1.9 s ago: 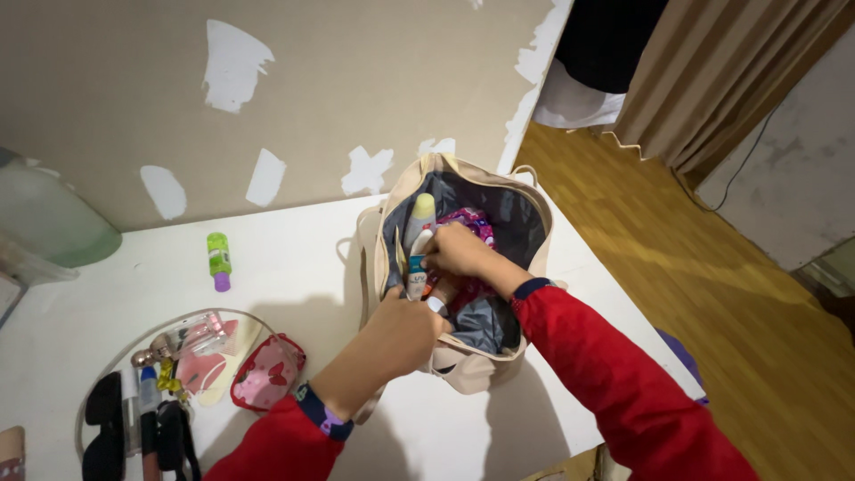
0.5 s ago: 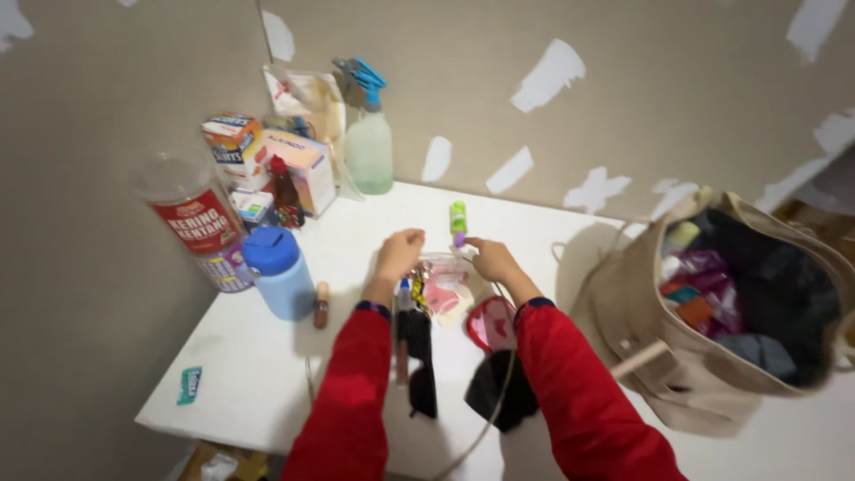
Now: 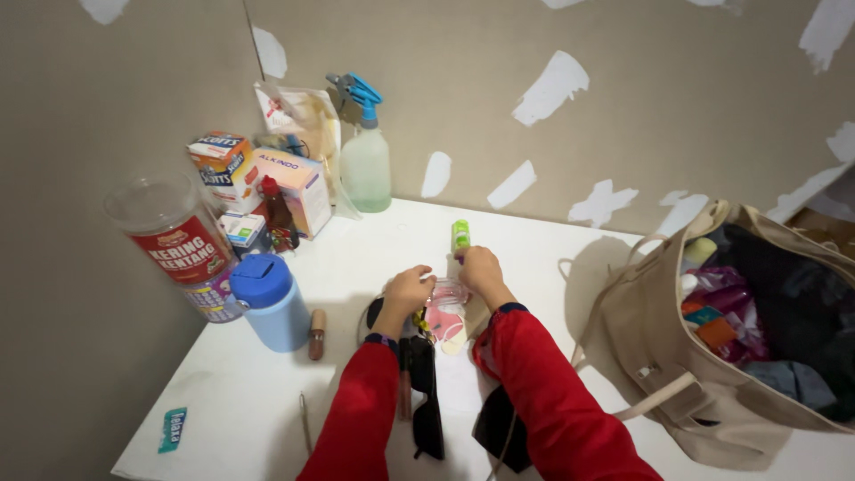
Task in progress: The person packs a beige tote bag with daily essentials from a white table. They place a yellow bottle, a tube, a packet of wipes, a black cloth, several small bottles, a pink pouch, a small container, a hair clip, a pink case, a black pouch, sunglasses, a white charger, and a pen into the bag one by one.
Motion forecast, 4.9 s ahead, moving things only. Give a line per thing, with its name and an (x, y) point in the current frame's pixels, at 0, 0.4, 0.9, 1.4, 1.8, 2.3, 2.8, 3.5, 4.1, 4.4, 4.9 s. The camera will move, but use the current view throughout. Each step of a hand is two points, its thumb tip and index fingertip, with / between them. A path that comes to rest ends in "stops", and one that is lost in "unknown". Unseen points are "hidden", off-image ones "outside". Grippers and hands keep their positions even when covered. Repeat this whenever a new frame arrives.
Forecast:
small green bottle with purple cap: (461, 238) (482, 253) (668, 265) (791, 308) (729, 339) (685, 340) hidden hidden hidden hidden hidden
clear glass perfume bottle: (449, 291) (449, 291) (449, 291) (449, 291) (449, 291) (449, 291) (449, 291) (449, 291) (418, 286) (434, 275) (528, 287)
beige tote bag: (741, 334) (741, 334) (741, 334) (714, 338) (698, 337) (710, 334) (709, 334) (729, 326) stops
left hand: (433, 278)/(428, 270) (471, 283)/(453, 247) (655, 300)/(650, 304) (795, 453)/(748, 375) (704, 437)/(708, 442) (752, 420)/(786, 417) (753, 432)/(786, 419) (435, 289)/(438, 283) (379, 276)/(393, 280) (388, 274)/(393, 275) (525, 311)/(515, 278)
right hand: (467, 268)/(457, 258) (485, 238)/(497, 233) (704, 275)/(697, 254) (812, 303)/(832, 255) (742, 336)/(741, 302) (704, 349)/(690, 324) (760, 332)/(760, 310) (507, 305)/(504, 293) (432, 305)/(421, 275) (433, 291)/(436, 264) (563, 274)/(538, 262)

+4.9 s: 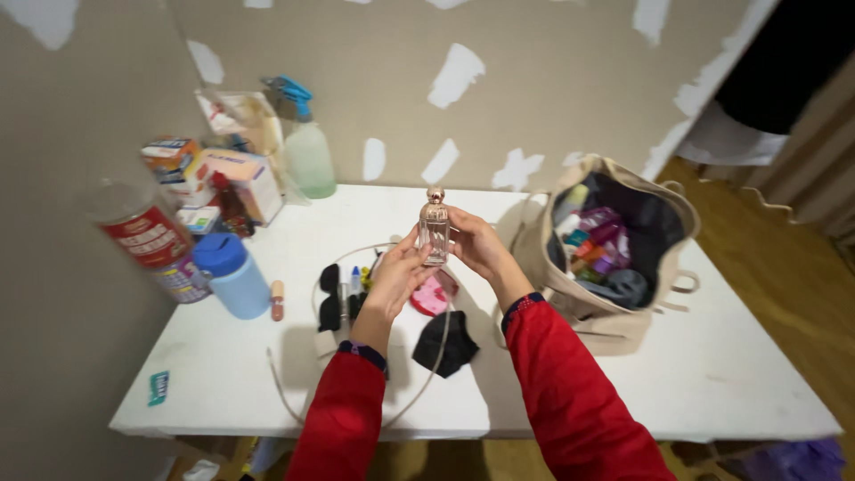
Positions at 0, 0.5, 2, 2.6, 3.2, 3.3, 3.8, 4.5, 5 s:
clear glass perfume bottle: (434, 230) (549, 230) (596, 279) (588, 289) (581, 277) stops
pink pouch with red trim: (433, 293) (433, 293) (433, 293) (433, 293) (433, 293) (433, 293) (422, 275) (461, 248) (612, 201)
beige tote bag: (615, 251) (615, 251) (597, 252) (601, 258) (606, 246) (606, 246) (606, 246) (606, 246) (608, 264)
left hand: (428, 246)/(423, 224) (542, 253)/(529, 227) (623, 315)/(638, 316) (615, 320)/(628, 314) (477, 254)/(478, 249) (420, 245)/(424, 244) (373, 290)/(374, 281) (445, 239)/(438, 219) (561, 237)/(546, 217)
right hand: (451, 212)/(435, 207) (562, 208)/(562, 189) (601, 288)/(599, 275) (615, 279)/(609, 274) (514, 226)/(508, 222) (475, 238)/(471, 234) (409, 298)/(407, 273) (480, 242)/(479, 247) (626, 212)/(622, 213)

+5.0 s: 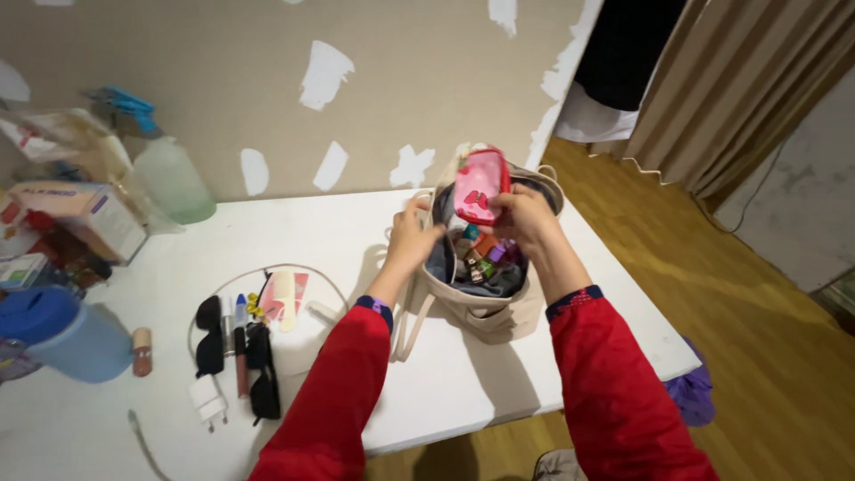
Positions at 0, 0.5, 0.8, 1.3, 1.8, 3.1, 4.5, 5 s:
pink pouch with red trim: (480, 187) (463, 201) (440, 231) (434, 256) (448, 270) (433, 252) stops
flat pink zip case: (283, 294) (283, 294) (283, 294) (283, 294) (283, 294) (278, 287) (335, 222) (463, 235)
beige tote bag: (492, 247) (485, 238) (487, 235) (483, 239) (488, 243) (484, 229) (484, 229) (484, 242)
left hand: (442, 228)/(427, 210) (415, 226)/(423, 204) (418, 220)/(428, 198) (414, 230)/(422, 199) (434, 274)/(443, 267) (274, 292)/(265, 282) (309, 209)/(314, 206) (421, 250)/(424, 236)
right hand: (493, 197)/(490, 197) (462, 201)/(463, 211) (437, 237)/(448, 242) (428, 259)/(442, 263) (468, 258)/(456, 242) (283, 275)/(294, 262) (359, 206)/(353, 191) (464, 215)/(478, 217)

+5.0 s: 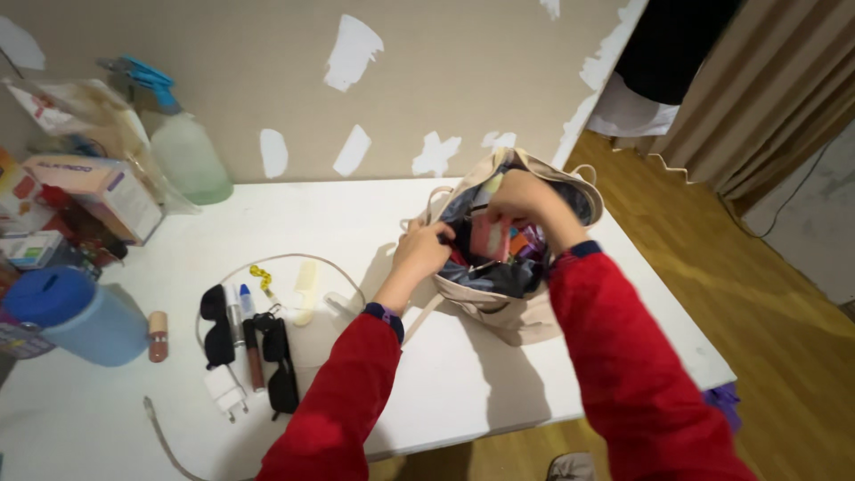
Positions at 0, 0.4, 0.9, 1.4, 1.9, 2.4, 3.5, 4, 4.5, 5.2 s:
flat pink zip case: (490, 237) (465, 251) hidden hidden hidden hidden hidden hidden hidden hidden
black sunglasses: (279, 365) (279, 365) (279, 365) (279, 365) (271, 361) (279, 333) (538, 209) (532, 202) (528, 215) (528, 216)
left hand: (444, 250)/(448, 235) (440, 256)/(446, 229) (435, 255)/(440, 224) (383, 246)/(384, 230) (260, 323)/(254, 308) (280, 329)/(256, 295) (489, 220)/(489, 208) (504, 236)/(497, 228) (507, 252)/(495, 247) (536, 252)/(521, 251)
right hand: (492, 215)/(507, 217) (468, 230)/(475, 225) (463, 262)/(482, 239) (444, 222)/(453, 216) (268, 363)/(292, 356) (289, 347)/(287, 321) (579, 195)/(571, 180) (553, 190)/(551, 181) (546, 197)/(540, 188) (531, 207)/(524, 194)

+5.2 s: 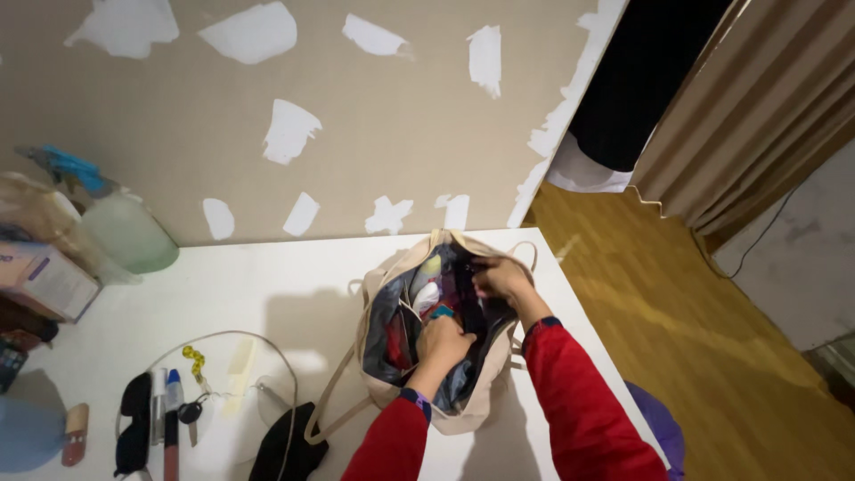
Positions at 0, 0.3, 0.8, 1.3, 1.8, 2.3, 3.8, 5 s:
black sunglasses: (134, 422) (134, 422) (134, 422) (134, 422) (129, 404) (128, 384) (481, 320) hidden
beige tote bag: (441, 327) (441, 327) (441, 327) (441, 327) (441, 327) (441, 327) (452, 340) (466, 321)
left hand: (474, 337)/(460, 334) (473, 332)/(461, 328) (452, 330)/(447, 317) (131, 427)/(129, 419) (131, 439)/(112, 431) (129, 430)/(110, 417) (395, 351)/(399, 314) (405, 296)/(415, 265)
right hand: (478, 280)/(474, 264) (474, 311)/(481, 284) (454, 297)/(471, 284) (213, 402)/(214, 392) (131, 434)/(143, 423) (141, 419)/(141, 401) (489, 324)/(496, 312) (542, 323)/(550, 295)

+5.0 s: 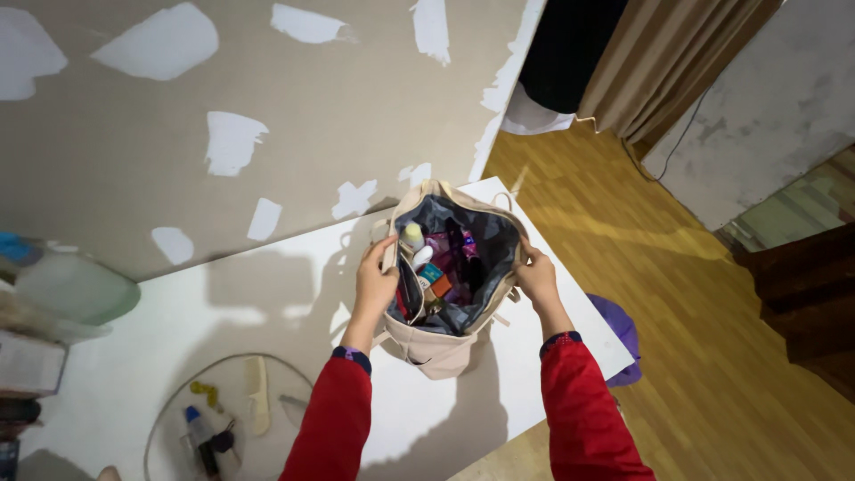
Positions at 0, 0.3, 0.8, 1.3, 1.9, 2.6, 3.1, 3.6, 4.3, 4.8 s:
lip gloss tube with black cap: (210, 461) (210, 461) (210, 461) (210, 461) (226, 451) (225, 421) (362, 341) (414, 257) hidden hidden
beige tote bag: (450, 277) (447, 274) (440, 269) (440, 269) (440, 269) (440, 269) (440, 269) (444, 269) (439, 265) (432, 272)
left hand: (391, 268)/(394, 235) (385, 289)/(378, 262) (178, 446)/(175, 427) outside outside/(185, 474) (220, 446)/(231, 429) (358, 358)/(356, 331) (376, 296)/(380, 268) (374, 299)/(368, 265) (213, 423)/(214, 405)
right hand: (518, 264)/(521, 236) (501, 260)/(513, 243) (313, 367)/(308, 353) outside (222, 479)/(229, 449) (223, 459)/(220, 448) (369, 324)/(369, 299) (413, 246)/(413, 237) (406, 266)/(397, 254) (295, 392)/(289, 382)

